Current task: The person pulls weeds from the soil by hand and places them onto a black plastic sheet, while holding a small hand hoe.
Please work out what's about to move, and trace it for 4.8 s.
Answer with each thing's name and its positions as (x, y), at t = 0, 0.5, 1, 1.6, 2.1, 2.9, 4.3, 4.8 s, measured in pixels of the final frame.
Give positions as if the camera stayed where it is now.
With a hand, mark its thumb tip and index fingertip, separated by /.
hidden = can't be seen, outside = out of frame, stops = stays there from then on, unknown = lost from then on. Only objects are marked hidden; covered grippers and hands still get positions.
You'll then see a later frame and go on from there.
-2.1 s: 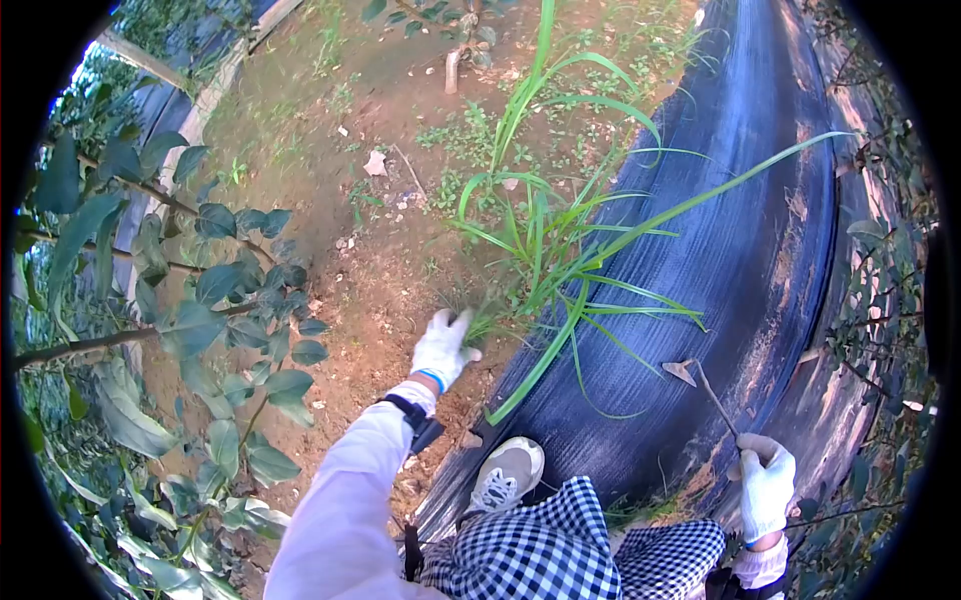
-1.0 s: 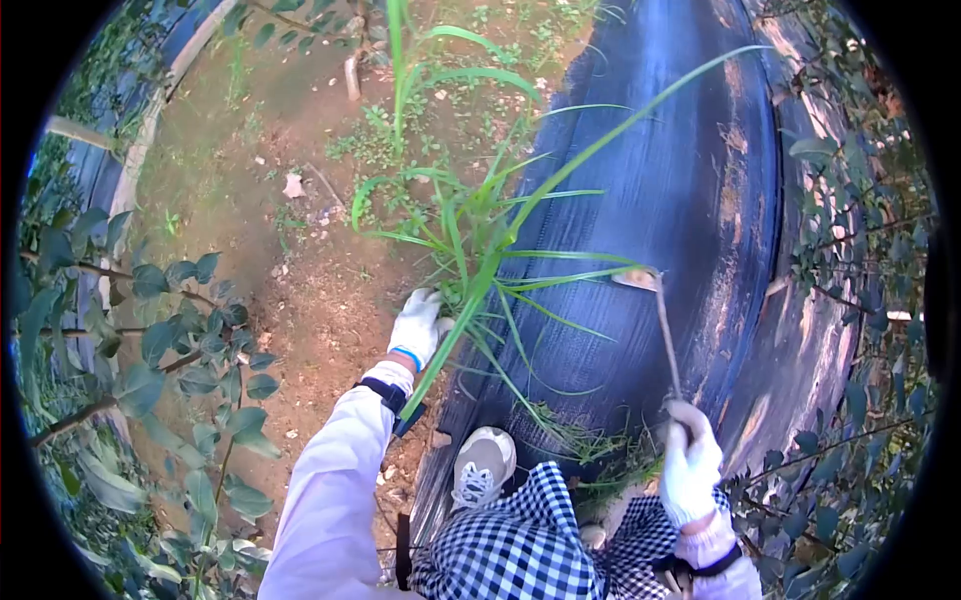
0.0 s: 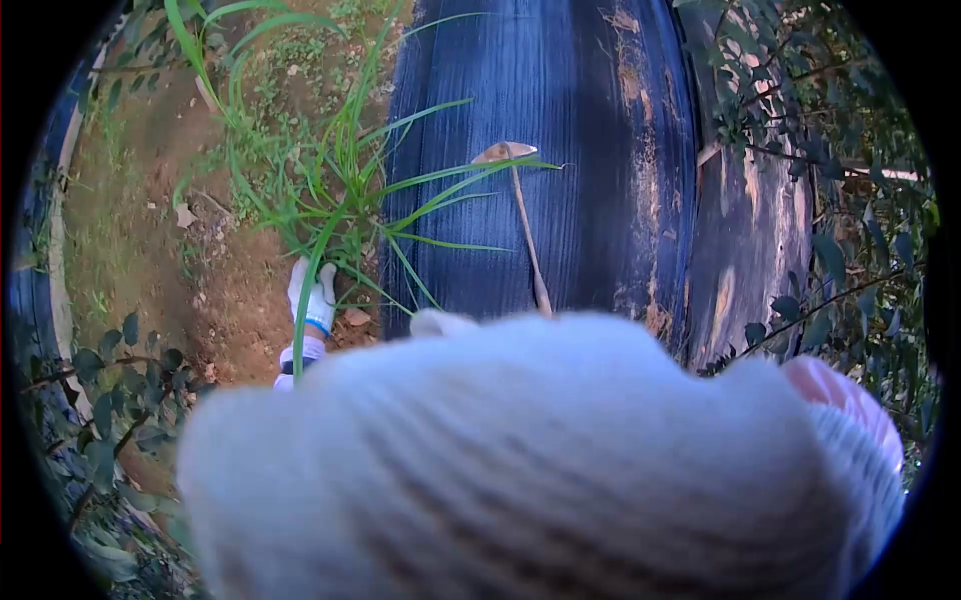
small hand hoe: (527, 232) (527, 232) (527, 232) (551, 217) (603, 132) outside outside outside
large clump of long grass: (345, 202) (354, 183) (229, 232) (226, 193) (301, 159) (542, 209) stops
tall broad-bladed grass stalk: (203, 67) (203, 67) (203, 67) (239, 101) (388, 74) (403, 94) (456, 63) (456, 63)
left hand: (330, 266)/(319, 257) (369, 210)/(362, 192) (280, 261)/(307, 262) (278, 230)/(253, 224) (307, 205)/(296, 192) (304, 191)/(299, 186) outside (497, 1)/outside
right hand: (422, 575)/(382, 471) (574, 527)/(585, 414) (564, 284)/(593, 256) (572, 296)/(573, 294) (648, 219)/(643, 225) (633, 68)/(644, 84) outside (460, 33)/(458, 43)

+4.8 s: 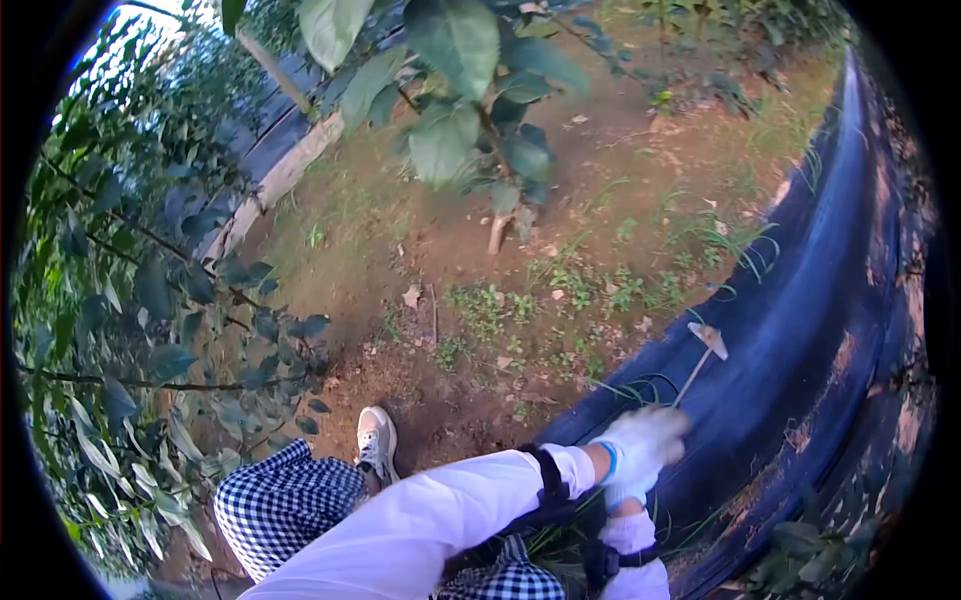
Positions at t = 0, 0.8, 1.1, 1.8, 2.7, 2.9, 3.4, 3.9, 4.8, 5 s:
small hand hoe: (692, 376) (723, 399) (719, 394) stops
bunch of small leafy weeds: hidden (401, 312) (405, 305) (460, 286) (483, 300) (485, 303) (483, 298) (486, 310) (476, 354) (451, 325)
left hand: (671, 450)/(677, 425) (405, 312)/(400, 303) (423, 308)/(422, 298) (457, 277)/(457, 277) (473, 320)/(472, 285) (477, 311)/(476, 300) (480, 313)/(477, 292) (491, 332)/(490, 310) (469, 367)/(472, 344) (452, 338)/(452, 325)
right hand: (647, 427)/(644, 423) (687, 430)/(697, 441) (682, 426)/(691, 440) stops

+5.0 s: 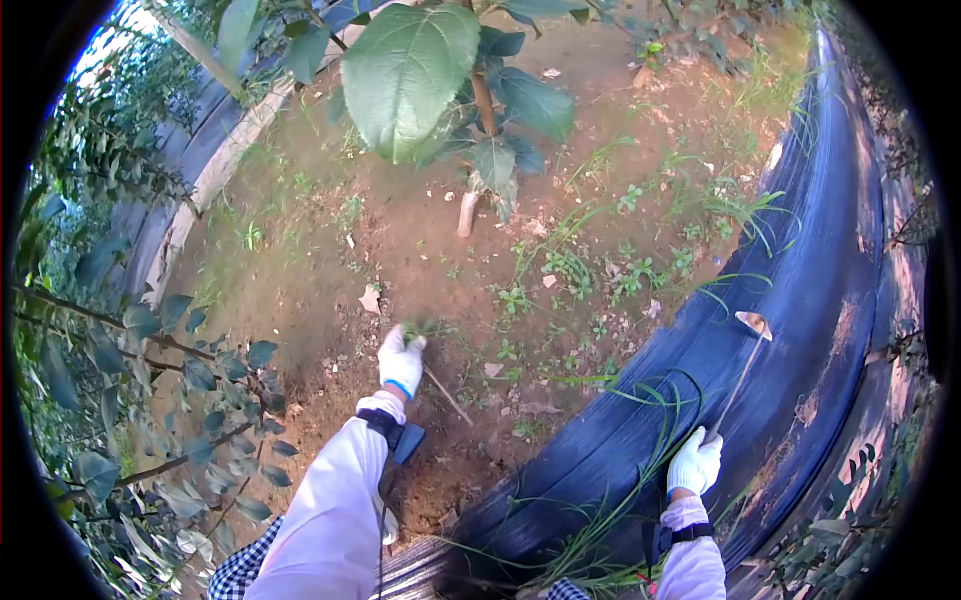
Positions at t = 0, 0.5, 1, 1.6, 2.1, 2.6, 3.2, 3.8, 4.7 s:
bunch of small leafy weeds: (422, 330) (513, 381) (596, 504) stops
left hand: (425, 345)/(424, 330) (505, 400)/(510, 382) (422, 392)/(411, 365) (423, 372)/(423, 364) (466, 381)/(447, 372) (474, 379)/(456, 378) (469, 366)/(461, 374) (479, 426)/(457, 392) (473, 359)/(475, 343)

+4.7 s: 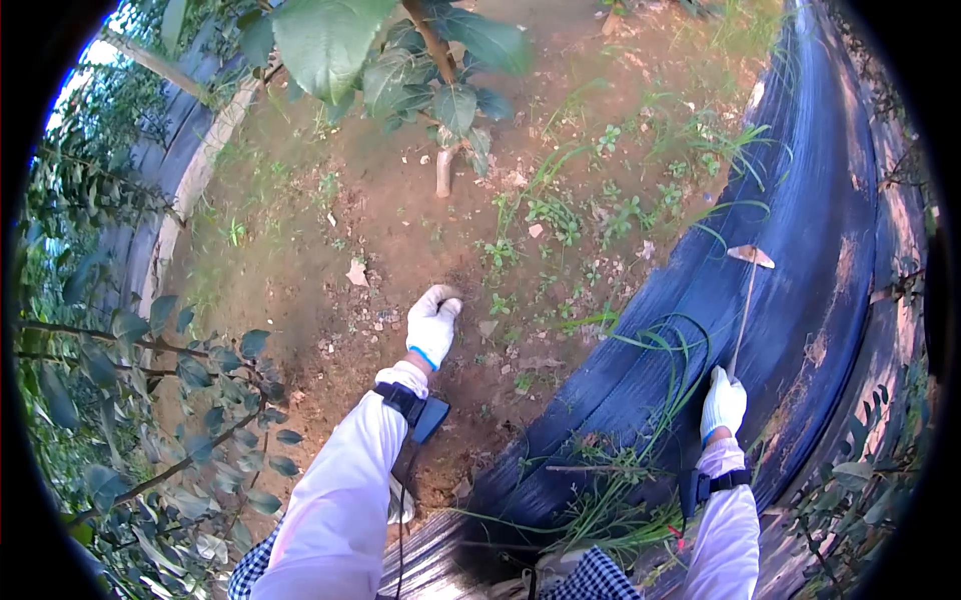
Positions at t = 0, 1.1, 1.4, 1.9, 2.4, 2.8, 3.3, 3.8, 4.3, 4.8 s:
small hand hoe: (743, 318) (743, 313) (742, 310) (743, 308) (743, 307) (744, 308) (743, 307) (741, 308) (760, 353) (830, 352)
handful of leafy weeds and grass: hidden (497, 261) (470, 239) (424, 222) (470, 213) (523, 200) (562, 230) (584, 246) (536, 299) (627, 339)
left hand: (466, 319)/(466, 303) (497, 269)/(494, 251) (484, 247)/(477, 227) (437, 237)/(426, 221) (474, 230)/(464, 204) (513, 223)/(511, 200) (534, 224)/(542, 208) (563, 245)/(567, 233) (536, 329)/(534, 305) (639, 386)/(640, 366)
right hand: (719, 369)/(715, 381) (716, 366)/(715, 381) (716, 368)/(714, 382) (716, 367)/(713, 384) (716, 368)/(714, 383) (716, 369)/(713, 383) (716, 368)/(714, 382) (717, 367)/(714, 382) (720, 400)/(711, 411) (770, 404)/(761, 419)

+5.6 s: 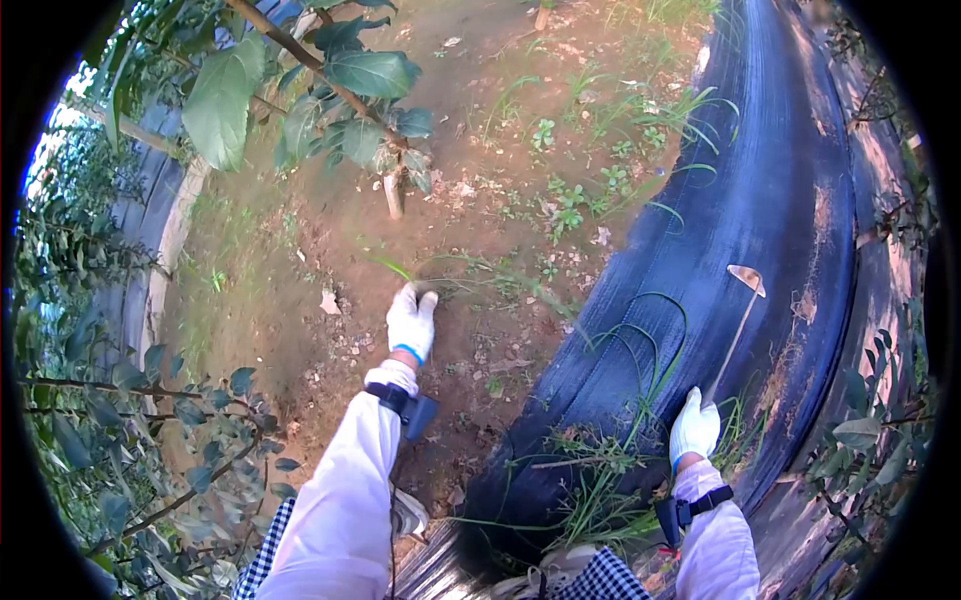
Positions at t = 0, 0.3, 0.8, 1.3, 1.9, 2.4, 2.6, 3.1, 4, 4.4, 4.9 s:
small hand hoe: (733, 343) (733, 333) (731, 331) (728, 334) (729, 328) (727, 329) (736, 333) (771, 364) (723, 377) stops
thin grass sprigs: (393, 268) (462, 280) (490, 229) (529, 235) (545, 270) (596, 301) (548, 272) (776, 413) hidden hidden hidden
left hand: (443, 297)/(440, 288) (446, 284)/(442, 271) (478, 272)/(474, 255) (496, 281)/(497, 267) (530, 299)/(525, 274) (558, 313)/(559, 298) (562, 321)/(560, 316) (511, 357)/(498, 324) (476, 369)/(479, 357) (495, 372)/(496, 362) (472, 363)/(468, 354)
right hand: (697, 388)/(691, 405) (697, 384)/(692, 401) (696, 385)/(692, 402) (695, 386)/(692, 400) (695, 386)/(692, 401) (696, 386)/(694, 400) (703, 390)/(699, 401) (713, 438)/(710, 451) (674, 435)/(666, 445) stops

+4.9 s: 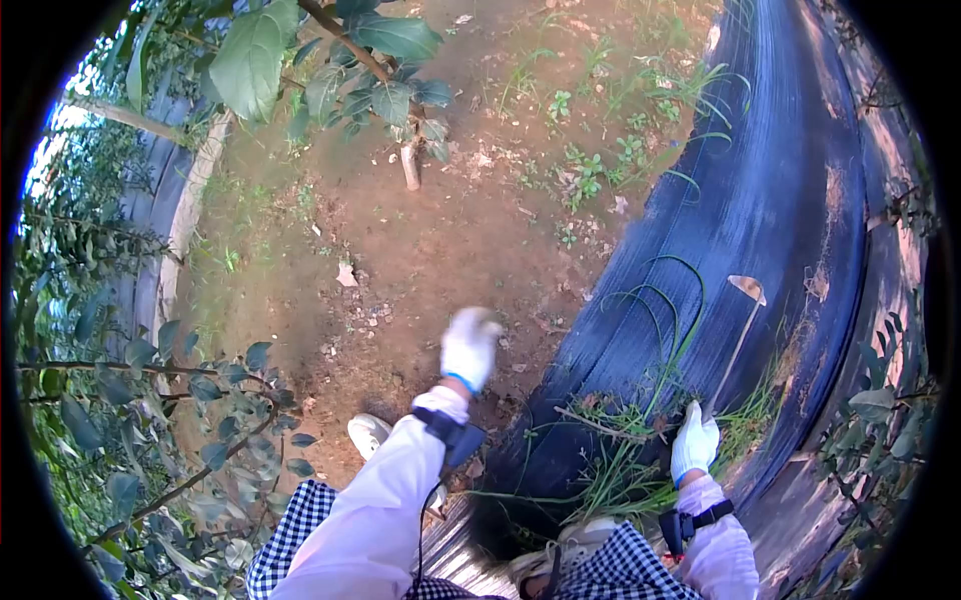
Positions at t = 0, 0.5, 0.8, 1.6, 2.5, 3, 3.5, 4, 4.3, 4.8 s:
small hand hoe: (737, 351) (735, 349) (737, 351) (783, 363) (799, 300) (776, 305) (773, 272) (772, 265) stops
left hand: (493, 330)/(488, 321) (466, 372)/(460, 364) (473, 377)/(466, 368) (635, 326)/(613, 270) (520, 213)/(500, 178) (502, 166)/(499, 158) (545, 179)/(546, 164) (574, 166)/(577, 155) (579, 180)/(585, 162) (572, 208)/(587, 189)
right hand: (695, 403)/(686, 419) (694, 402)/(685, 419) (695, 402)/(687, 419) (730, 410)/(725, 414) (770, 350)/(761, 367) (741, 340)/(728, 358) (737, 301)/(728, 321) stops

